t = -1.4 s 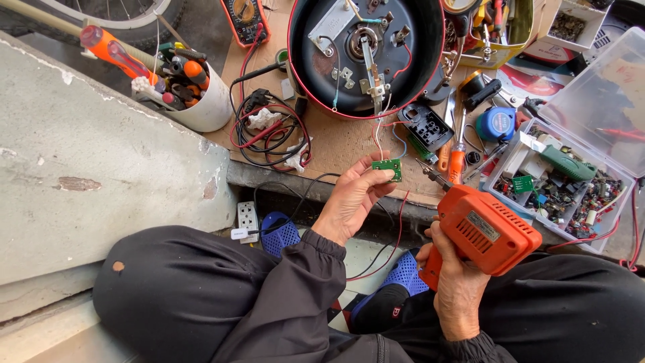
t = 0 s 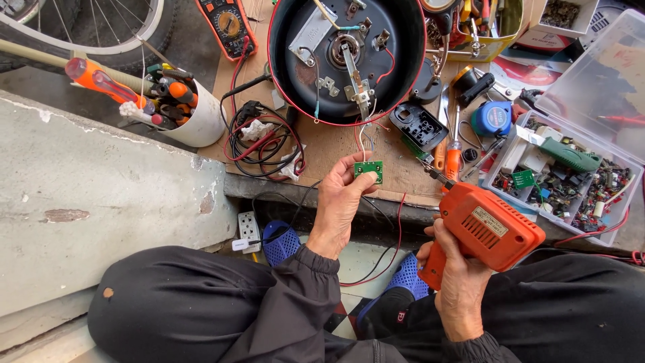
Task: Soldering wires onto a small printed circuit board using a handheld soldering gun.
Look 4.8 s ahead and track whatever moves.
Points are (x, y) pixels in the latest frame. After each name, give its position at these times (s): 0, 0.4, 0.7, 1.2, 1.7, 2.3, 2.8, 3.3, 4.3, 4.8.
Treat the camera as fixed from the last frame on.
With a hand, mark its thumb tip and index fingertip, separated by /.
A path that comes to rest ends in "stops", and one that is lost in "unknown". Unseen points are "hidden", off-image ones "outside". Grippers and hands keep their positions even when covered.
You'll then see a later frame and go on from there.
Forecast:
orange soldering gun: (481, 226) (481, 227) (481, 230) (480, 234) (486, 233) (488, 233) (468, 241) (456, 236) (450, 235) (448, 235)
left hand: (373, 179)/(370, 155) (373, 179)/(371, 155) (372, 181)/(371, 157) (355, 176)/(363, 161) (358, 172)/(374, 158) (363, 171)/(375, 159) (366, 182)/(365, 163) stops
right hand: (440, 227)/(443, 216) (440, 227)/(443, 217) (440, 230)/(444, 219) (439, 235)/(445, 221) (444, 235)/(450, 221) (445, 235)/(454, 220) (423, 249)/(482, 212) (414, 247)/(448, 212) (409, 244)/(434, 213) (409, 244)/(430, 214)

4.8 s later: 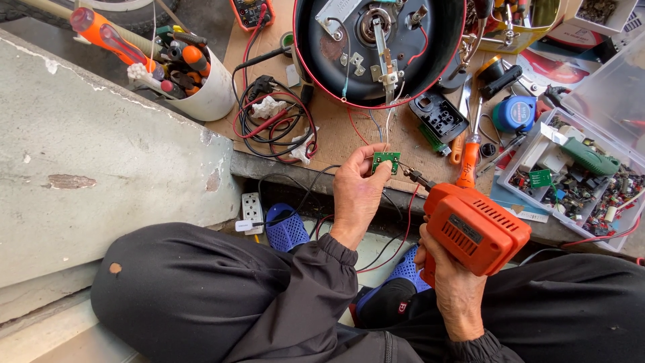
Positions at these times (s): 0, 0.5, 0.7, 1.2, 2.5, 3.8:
orange soldering gun: (469, 227) (468, 228) (468, 228) (483, 230) (469, 225) (489, 234)
right hand: (427, 234)/(451, 206) (426, 234)/(433, 220) (425, 234)/(434, 216) (438, 231)/(446, 214) (427, 229)/(436, 213) (443, 231)/(448, 217)

